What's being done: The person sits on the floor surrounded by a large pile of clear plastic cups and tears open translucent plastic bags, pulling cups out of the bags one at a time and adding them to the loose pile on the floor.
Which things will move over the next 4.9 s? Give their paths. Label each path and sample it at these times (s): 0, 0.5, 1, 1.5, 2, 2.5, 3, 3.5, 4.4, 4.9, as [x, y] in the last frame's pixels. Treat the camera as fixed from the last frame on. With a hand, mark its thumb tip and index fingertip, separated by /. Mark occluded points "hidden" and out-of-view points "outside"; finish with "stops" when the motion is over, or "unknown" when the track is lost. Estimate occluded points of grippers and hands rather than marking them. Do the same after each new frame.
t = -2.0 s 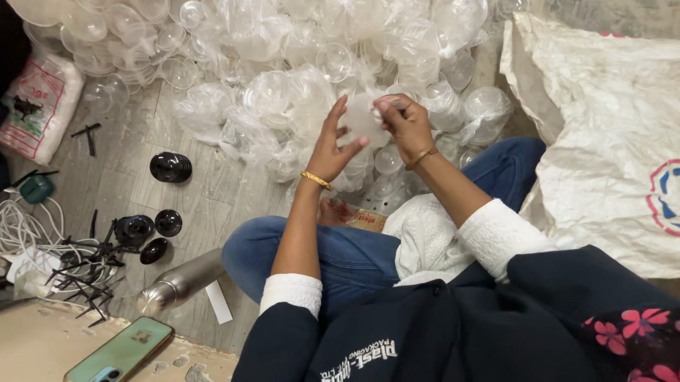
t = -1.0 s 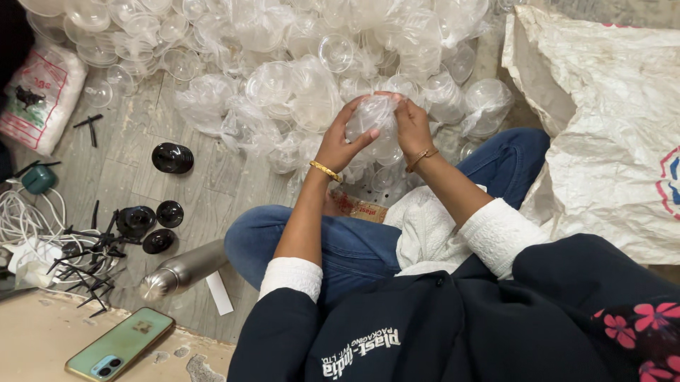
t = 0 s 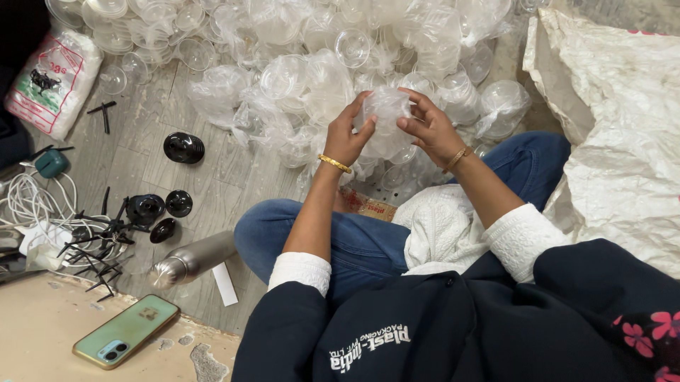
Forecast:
knotted clear bag of cups: [386, 117] [379, 111] [398, 128] [410, 137] [413, 161] [394, 162] [401, 157] [404, 155] [339, 96] [329, 66]
knotted clear bag of cups: hidden hidden hidden hidden [420, 98] [420, 98] [420, 98] [420, 98] [420, 98] [401, 90]
left hand: [376, 121]/[370, 92] [361, 106]/[360, 97] [393, 123]/[390, 98] [398, 119]/[392, 102] [418, 145]/[411, 126] [374, 135]/[380, 121] [385, 131]/[392, 122] [386, 131]/[388, 116] [334, 106]/[327, 78] [349, 106]/[346, 76]
right hand: [401, 123]/[401, 93] [403, 122]/[409, 85] [405, 135]/[408, 113] [432, 118]/[427, 125] [426, 141]/[421, 139] [418, 149]/[408, 141] [424, 144]/[421, 139] [428, 145]/[419, 142] [414, 98]/[423, 75] [402, 106]/[393, 88]

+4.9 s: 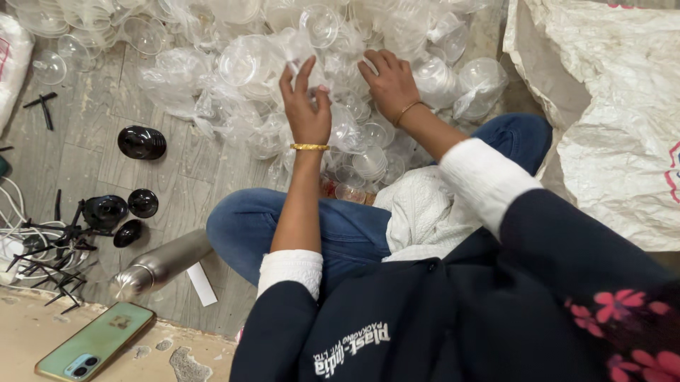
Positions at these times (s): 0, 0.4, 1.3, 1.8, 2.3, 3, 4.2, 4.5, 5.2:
knotted clear bag of cups: [372, 72] [394, 106] [369, 109] [375, 114] [394, 127] [428, 127] [452, 126] [473, 133] [487, 115]
left hand: [319, 90]/[314, 58] [381, 107]/[374, 84] [341, 91]/[348, 86] [380, 113]/[370, 77] [360, 103]/[357, 102] [389, 120]/[395, 113] [416, 119]/[409, 114] [425, 119]/[431, 110] [451, 114]/[439, 74]
right hand: [375, 88]/[365, 69] [411, 106]/[404, 89] [402, 110]/[400, 102] [406, 101]/[405, 99] [389, 138]/[392, 103] [429, 127]/[431, 123] [441, 123]/[439, 114] [423, 145]/[449, 99] [471, 115]/[472, 99]

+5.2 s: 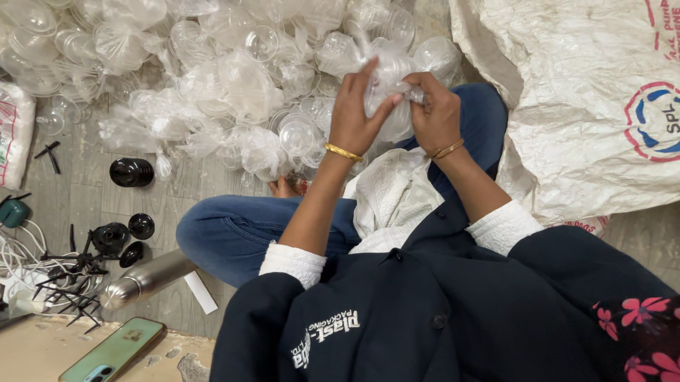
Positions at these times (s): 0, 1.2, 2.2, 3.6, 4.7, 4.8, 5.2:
knotted clear bag of cups: [390, 93] [393, 91] [406, 124] [403, 128] stops
translucent bag of stacked cups: hidden hidden hidden [176, 61] outside [280, 38] [310, 77]
left hand: [394, 99]/[374, 63] [376, 82]/[374, 91] [299, 90]/[295, 68] [138, 65]/[153, 45] outside outside outside
right hand: [414, 96]/[410, 81] [412, 78]/[410, 76] [407, 102]/[410, 94] [413, 109]/[415, 104] stops

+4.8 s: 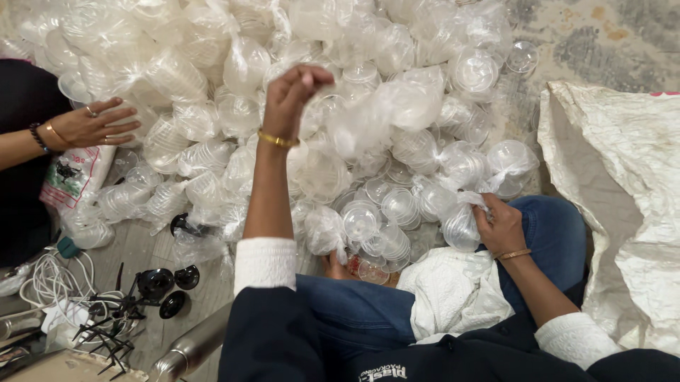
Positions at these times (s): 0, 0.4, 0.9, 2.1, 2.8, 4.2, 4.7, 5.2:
knotted clear bag of cups: [462, 222] [461, 223] [458, 216] [449, 210] [456, 218] [449, 289] [432, 273] [471, 254]
translucent bag of stacked cups: [359, 127] [381, 164] stops
clear bag of stacked cups: hidden [345, 32] [350, 101] hidden hidden [391, 226] [389, 227] [391, 240]
left hand: [311, 78]/[320, 76] [331, 43]/[321, 18] [313, 88]/[318, 84] [449, 242]/[429, 194] [460, 250]/[449, 217] [360, 208]/[367, 200] [364, 207]/[362, 197] [362, 209]/[359, 197]
right hand: [476, 206]/[477, 197] [472, 205]/[474, 196] [469, 200]/[470, 192] [461, 187]/[461, 192] [485, 168]/[490, 190] [436, 271]/[447, 255] [424, 244]/[422, 217] [438, 228]/[412, 227]

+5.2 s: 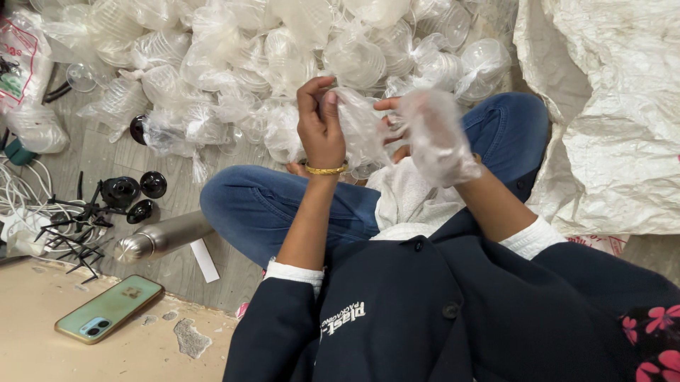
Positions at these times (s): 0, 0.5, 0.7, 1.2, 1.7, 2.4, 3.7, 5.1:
knotted clear bag of cups: [436, 138] [393, 154] [393, 159] [381, 164] [396, 161] hidden hidden hidden
translucent bag of stacked cups: [355, 59] [355, 59] [355, 59] [355, 59] [355, 59] [355, 59] [355, 59] [335, 65]
clear bag of stacked cups: [359, 127] [362, 112] [362, 114] [364, 119] [363, 129] [314, 95] hidden hidden
thin translucent bag of cups: hidden hidden hidden [408, 95] [408, 95] [417, 82] [371, 102] hidden
left hand: [330, 94]/[327, 82] [366, 123]/[340, 95] [355, 122]/[350, 95] [331, 108]/[337, 98] [350, 100]/[363, 100] [340, 111]/[341, 109] [355, 114]/[356, 81] [310, 81]/[311, 61]
right hand: [405, 110]/[380, 115] [392, 123]/[388, 115] [390, 125]/[385, 120] [391, 129]/[393, 118] [378, 136]/[378, 125] [432, 74]/[422, 56] [394, 102]/[392, 91] [347, 102]/[353, 92]

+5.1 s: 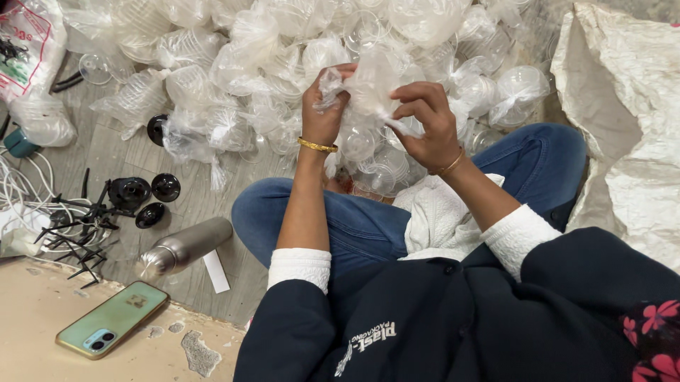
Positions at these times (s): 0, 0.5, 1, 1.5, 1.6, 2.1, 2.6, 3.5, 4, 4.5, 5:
translucent bag of stacked cups: [377, 83] [379, 85] [377, 88] [397, 93] [400, 89] [393, 82] [391, 104] hidden hidden hidden hidden
translucent plastic bag of cups: hidden hidden hidden hidden hidden hidden hidden [396, 100] [411, 83] [406, 92] [391, 109]
left hand: [347, 96]/[352, 76] [364, 93]/[352, 78] [376, 105]/[365, 98] [363, 106]/[354, 93] [348, 96]/[345, 81] [336, 80]/[343, 66] [396, 114]/[388, 87] [370, 109]/[379, 82] [375, 96]/[379, 88] [369, 94]/[372, 79] [374, 88]/[379, 79]
right hand: [388, 123]/[399, 115] [402, 85]/[405, 75] [383, 103]/[395, 96] [451, 69]/[457, 71] [473, 66]/[484, 64] [442, 67]/[439, 61] [413, 87]/[405, 79] [406, 78]/[403, 69] [462, 25]/[450, 31] [443, 56]/[435, 59] [417, 68]/[410, 71]

